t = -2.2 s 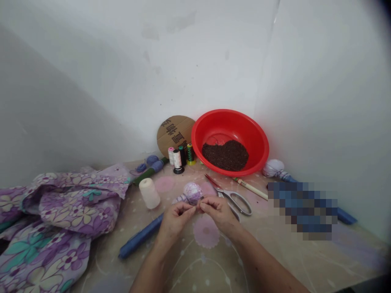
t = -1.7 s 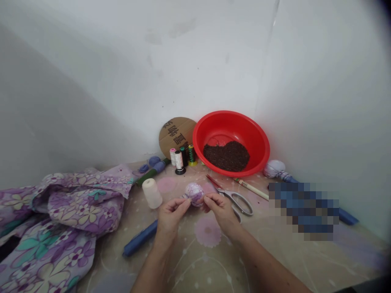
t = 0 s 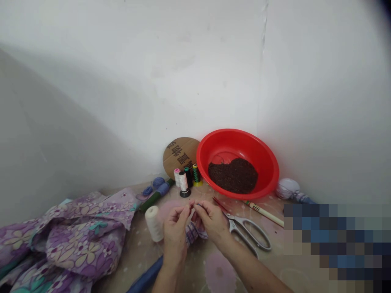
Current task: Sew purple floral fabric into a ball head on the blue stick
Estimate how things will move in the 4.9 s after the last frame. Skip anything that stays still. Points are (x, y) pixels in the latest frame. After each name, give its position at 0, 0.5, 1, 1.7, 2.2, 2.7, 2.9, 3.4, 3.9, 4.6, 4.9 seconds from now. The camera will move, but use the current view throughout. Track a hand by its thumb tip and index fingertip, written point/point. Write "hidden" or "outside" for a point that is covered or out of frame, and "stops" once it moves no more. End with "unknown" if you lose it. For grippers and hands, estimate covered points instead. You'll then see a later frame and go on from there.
small blue needle threader: (195, 206) (196, 210) (195, 212) (195, 213) (196, 213) (196, 214) (195, 213) hidden hidden hidden (196, 220)
left hand: (191, 207)/(191, 207) (191, 210)/(191, 213) (193, 211)/(194, 212) (193, 211)/(194, 213) (193, 212)/(193, 213) (194, 212)/(194, 213) (194, 212)/(194, 213) (195, 213)/(195, 212) (195, 215)/(196, 214) (184, 212)/(186, 209) (180, 211)/(180, 212)
right hand: (196, 205)/(192, 211) (196, 210)/(195, 217) (197, 212)/(193, 216) (197, 213)/(194, 219) (198, 215)/(193, 216) (198, 216)/(194, 218) (198, 217)/(194, 218) (198, 219)/(194, 221) (199, 221)/(196, 223) (197, 225)/(197, 229) (198, 221)/(196, 226)

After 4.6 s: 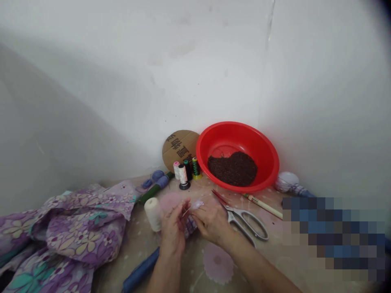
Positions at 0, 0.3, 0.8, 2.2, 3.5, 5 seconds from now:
sewing needle: (186, 212) hidden hidden (186, 217) (150, 202) hidden
small blue needle threader: hidden (195, 211) (201, 207) (220, 182) (263, 179) hidden
strand of white thread: (189, 211) (186, 211) (188, 208) (204, 196) (228, 182) hidden
left hand: (183, 204)/(185, 201) (179, 203)/(179, 204) (176, 206)/(169, 198) (190, 208)/(188, 218) (158, 210)/(155, 216) (197, 216)/(193, 222)
right hand: (196, 216)/(196, 221) (197, 212)/(195, 218) (200, 207)/(202, 215) (223, 186)/(220, 181) (260, 176)/(257, 175) (257, 196)/(256, 197)

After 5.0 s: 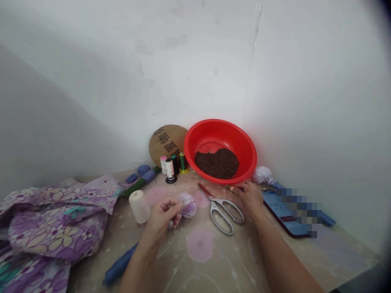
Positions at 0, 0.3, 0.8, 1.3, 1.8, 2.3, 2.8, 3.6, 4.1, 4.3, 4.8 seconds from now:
sewing needle: hidden hidden hidden hidden hidden (173, 213) (158, 204) (140, 209) (178, 206) (181, 207) (182, 205)
strand of white thread: hidden hidden hidden (188, 192) (182, 205) (186, 198) (181, 193) (176, 194) hidden hidden hidden
left hand: (182, 204)/(178, 211) (184, 205)/(180, 212) (182, 205)/(178, 213) (182, 207)/(177, 214) (182, 209)/(178, 214) (175, 206)/(173, 212) (162, 204)/(160, 212) (143, 206)/(142, 213) (179, 203)/(175, 212) (181, 203)/(177, 212) (181, 203)/(184, 209)
right hand: (236, 187)/(236, 188) (234, 189)/(232, 189) (229, 189)/(229, 191) (198, 186)/(194, 185) (184, 201)/(185, 204) (196, 191)/(198, 196) (202, 187)/(202, 191) (208, 191)/(206, 193) (189, 206)/(183, 192) (184, 209)/(178, 198) (186, 208)/(179, 200)

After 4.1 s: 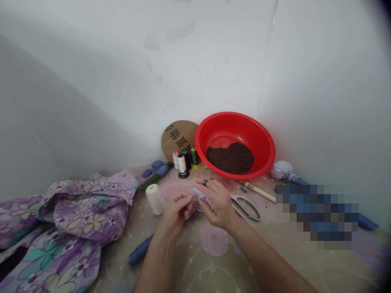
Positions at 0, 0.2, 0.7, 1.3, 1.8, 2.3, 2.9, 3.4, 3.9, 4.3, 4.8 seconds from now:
sewing needle: (192, 200) (194, 201) (196, 199) (235, 169) (272, 174) (254, 189) (255, 186) (250, 188) (275, 184) (276, 180) (287, 178)
strand of white thread: hidden hidden hidden (211, 190) (220, 197) (201, 203) (197, 202) (189, 202) (203, 201) (209, 201) (215, 198)
left hand: (192, 197)/(188, 206) (194, 197)/(191, 206) (195, 197)/(197, 203) (192, 198)/(188, 194) (178, 215)/(178, 209) (157, 216)/(160, 205) (142, 218)/(147, 205) (134, 212)/(137, 199) (142, 212)/(145, 201) (144, 218)/(148, 206) (142, 222)/(146, 211)
right hand: (202, 200)/(196, 186) (198, 203)/(191, 192) (199, 202)/(193, 194) (234, 172)/(230, 173) (272, 171)/(265, 171) (252, 191)/(248, 188) (253, 188)/(251, 186) (248, 189)/(247, 187) (271, 185)/(269, 182) (272, 182)/(267, 178) (287, 178)/(283, 175)

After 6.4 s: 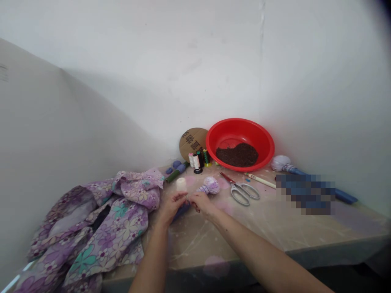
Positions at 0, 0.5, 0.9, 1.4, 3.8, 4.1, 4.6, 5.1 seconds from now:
large white thread spool: (181, 186) (196, 188) (193, 191) (192, 191) (189, 188) (185, 192) stops
strand of white thread: (188, 198) (191, 196) hidden hidden (204, 189) (209, 192) (202, 194) (212, 187)
left hand: (187, 197)/(188, 194) (188, 198)/(189, 194) (187, 189)/(187, 187) (183, 184)/(185, 184) (189, 188)/(189, 187) (206, 190)/(214, 195) (194, 195)/(198, 198) (185, 214)/(183, 223)

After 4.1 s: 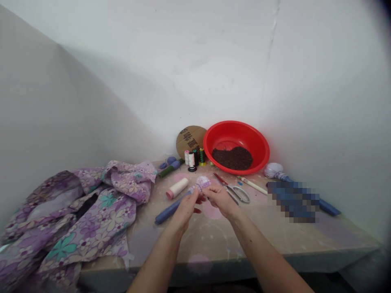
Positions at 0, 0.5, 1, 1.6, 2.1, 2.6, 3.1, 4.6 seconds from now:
sewing needle: hidden hidden (236, 162) (212, 183) (206, 187) (205, 186) (206, 188) hidden
strand of white thread: (201, 191) (194, 192) (205, 186) (194, 197) (193, 200) (194, 202) (195, 201) (191, 199)
left hand: (198, 189)/(206, 195) (185, 192)/(189, 196) (175, 210)/(171, 219) (176, 209)/(165, 219) (181, 212)/(169, 222) (184, 214)/(176, 225) (185, 212)/(177, 224) (181, 211)/(174, 222)
right hand: (204, 190)/(205, 197) (203, 195)/(202, 195) (239, 163)/(236, 161) (215, 183)/(212, 183) (208, 188)/(209, 187) (207, 186)/(207, 186) (207, 190)/(208, 191) (237, 195)/(235, 192)

